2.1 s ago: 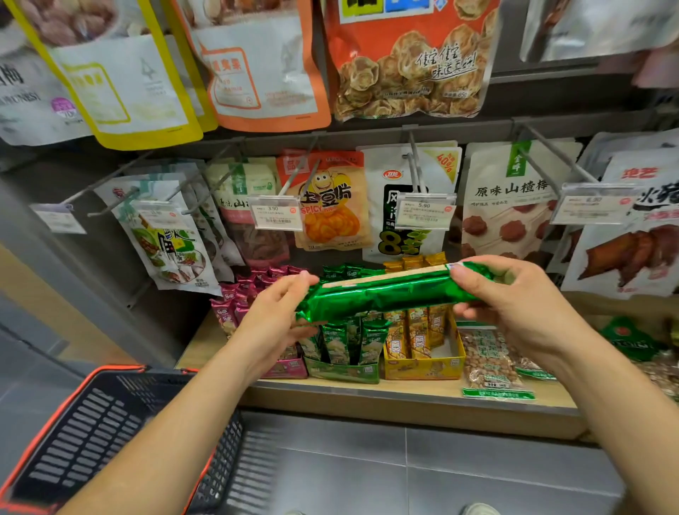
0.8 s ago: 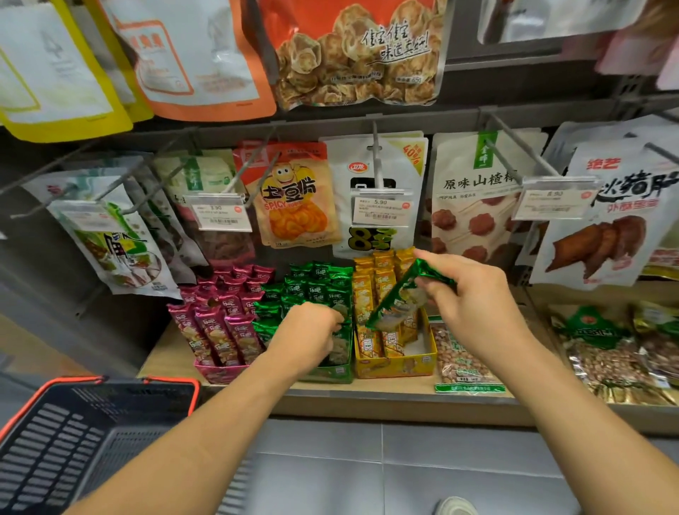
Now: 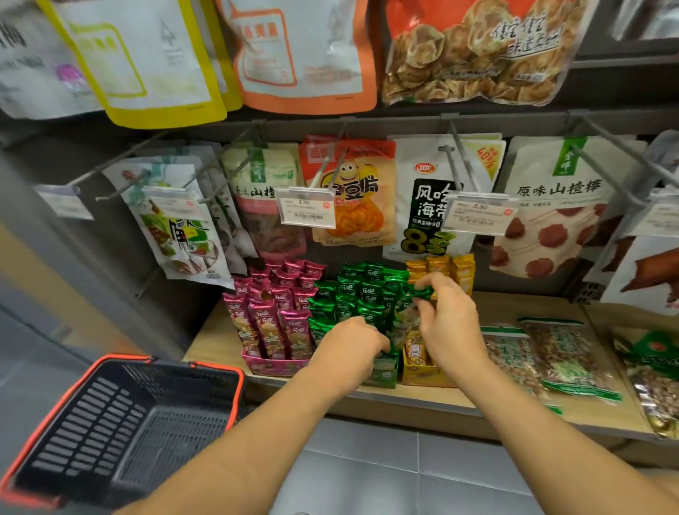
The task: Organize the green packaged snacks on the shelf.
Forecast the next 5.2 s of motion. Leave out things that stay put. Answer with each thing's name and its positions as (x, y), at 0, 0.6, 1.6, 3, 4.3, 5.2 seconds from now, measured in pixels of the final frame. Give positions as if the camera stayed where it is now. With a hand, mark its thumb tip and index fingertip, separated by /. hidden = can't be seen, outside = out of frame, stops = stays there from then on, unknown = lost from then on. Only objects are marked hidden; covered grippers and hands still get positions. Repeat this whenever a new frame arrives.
long green snack packet: (406, 315) (393, 330) hidden hidden hidden hidden
long green snack packet: hidden (392, 299) (396, 301) (423, 396) (373, 327) (383, 340)
left hand: (361, 345)/(391, 339) (380, 331)/(393, 308) (381, 330)/(390, 303) (371, 283)/(385, 294) (305, 251)/(323, 265) (400, 316)/(391, 310)
right hand: (418, 296)/(412, 286) (410, 335)/(384, 310) (405, 286)/(405, 283) (400, 315)/(390, 378) (390, 353)/(378, 329) (404, 332)/(388, 302)

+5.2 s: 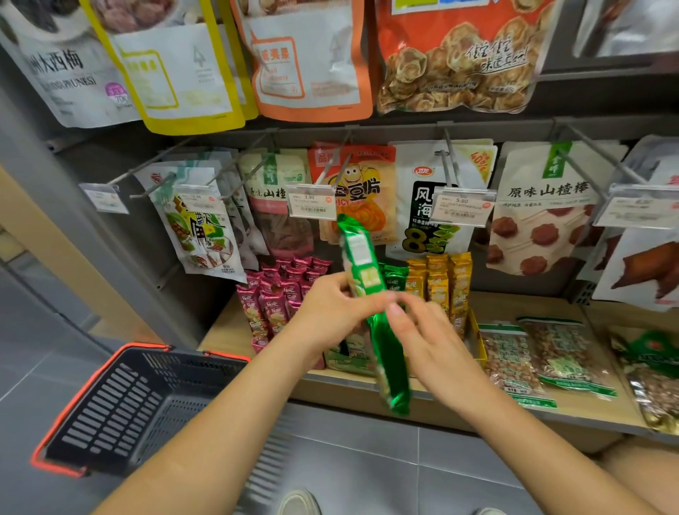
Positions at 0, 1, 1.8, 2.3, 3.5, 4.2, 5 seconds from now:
long green snack packet: (377, 316) (436, 296) (408, 295) (446, 317) (485, 301) (435, 269) (400, 280)
left hand: (394, 298)/(387, 294) (379, 311)/(374, 285) (329, 271)/(324, 269) (373, 336)/(380, 318) (404, 285)/(423, 255) (391, 334)/(401, 304) (384, 337)/(391, 302)
right hand: (394, 306)/(384, 287) (504, 272)/(497, 274) (476, 279)/(461, 281) (529, 259)/(506, 265) (498, 345)/(485, 279) (449, 267)/(452, 244) (412, 261)/(410, 247)

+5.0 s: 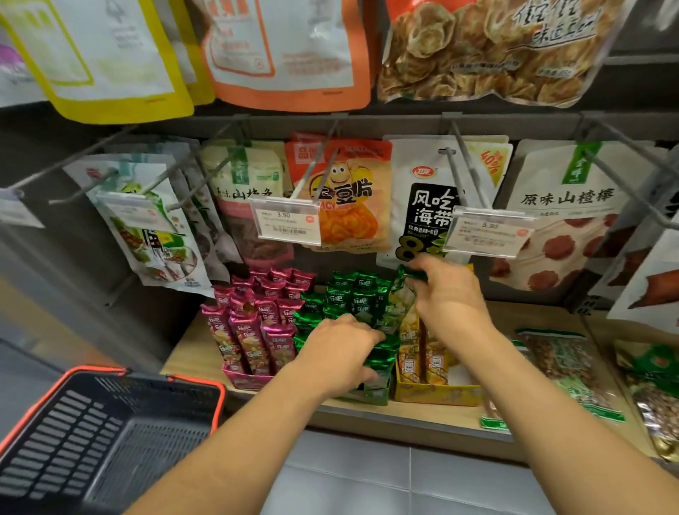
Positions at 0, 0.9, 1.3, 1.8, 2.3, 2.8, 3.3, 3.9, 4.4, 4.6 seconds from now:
long green snack packet: (397, 304) (391, 321) hidden hidden hidden hidden hidden hidden hidden hidden
long green snack packet: hidden (390, 291) (390, 297) (402, 305) (481, 394) (483, 466) (470, 495) (433, 412) (388, 372) (383, 362)
left hand: (377, 369)/(384, 326) (393, 364)/(387, 296) (392, 341)/(388, 321) (384, 344)/(385, 317) (425, 341)/(441, 304) (463, 385)/(463, 357) (373, 279)/(387, 294) (374, 313)/(367, 330) (341, 287)/(339, 299) (333, 284)/(324, 283)
right hand: (411, 281)/(409, 264) (397, 317)/(383, 310) (393, 299)/(394, 277) (421, 282)/(418, 278) (536, 327)/(524, 318) (471, 366)/(423, 334) (423, 405)/(415, 436) (397, 414)/(410, 383) (401, 434)/(420, 402) (401, 419)/(422, 387)

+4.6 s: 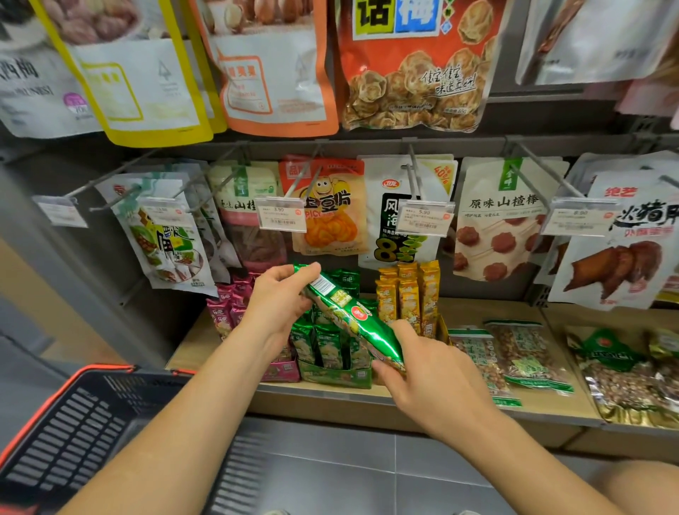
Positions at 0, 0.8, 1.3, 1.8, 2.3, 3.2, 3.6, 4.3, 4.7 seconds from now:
long green snack packet: (355, 319) (363, 334) (417, 326) (441, 304) (408, 296) (397, 310) (395, 311) (404, 316) (410, 319)
left hand: (317, 266)/(310, 268) (379, 312)/(370, 311) (416, 353)/(392, 346) (383, 332)/(377, 302) (324, 283)/(327, 271) (313, 260)/(318, 266) (334, 280)/(337, 274) (358, 314)/(365, 302) (386, 342)/(385, 336)
right hand: (368, 359)/(385, 338) (374, 325)/(372, 319) (453, 277)/(444, 282) (503, 274)/(496, 279) (459, 311)/(459, 291) (441, 295)/(426, 309) (443, 296)/(431, 307) (422, 311)/(427, 293) (431, 289)/(436, 270)

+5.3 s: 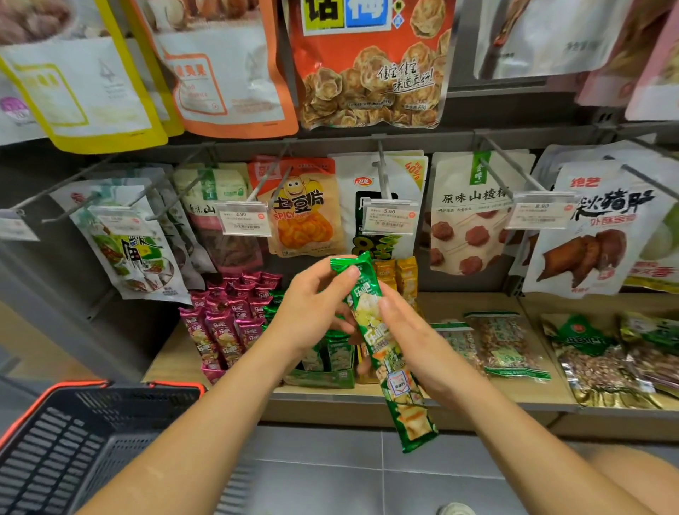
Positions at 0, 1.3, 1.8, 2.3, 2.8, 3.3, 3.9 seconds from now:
long green snack packet: (382, 348) (371, 277) (354, 271) (367, 275) (358, 278) (349, 302) (344, 293)
left hand: (354, 269)/(363, 264) (325, 256)/(325, 256) (311, 246)/(317, 241) (346, 316)/(339, 272) (339, 360)/(345, 307) (316, 346)/(346, 305) (339, 344)/(343, 300)
right hand: (377, 303)/(360, 275) (389, 282)/(397, 252) (368, 288)/(364, 253) (358, 269)/(369, 248) (361, 259)/(372, 248) (354, 293)/(346, 279) (338, 296)/(348, 274)

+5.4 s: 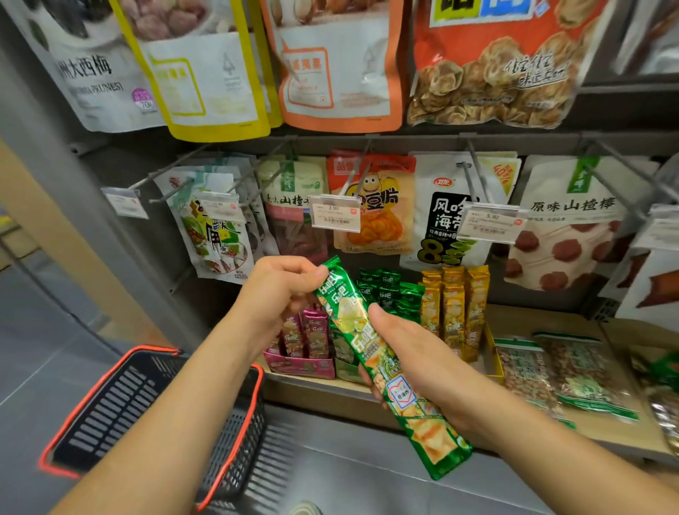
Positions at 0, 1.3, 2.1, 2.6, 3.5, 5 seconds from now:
long green snack packet: (384, 366) (384, 322) (421, 379) (476, 323) (446, 321) (333, 336)
left hand: (328, 273)/(321, 288) (378, 269)/(365, 260) (457, 365)/(437, 355) (431, 379)/(416, 345) (401, 347)/(391, 330) (290, 270)/(283, 266)
right hand: (367, 303)/(349, 339) (401, 346)/(383, 319) (431, 304)/(423, 311) (542, 271)/(519, 281) (437, 322)/(426, 311) (382, 403)/(380, 362)

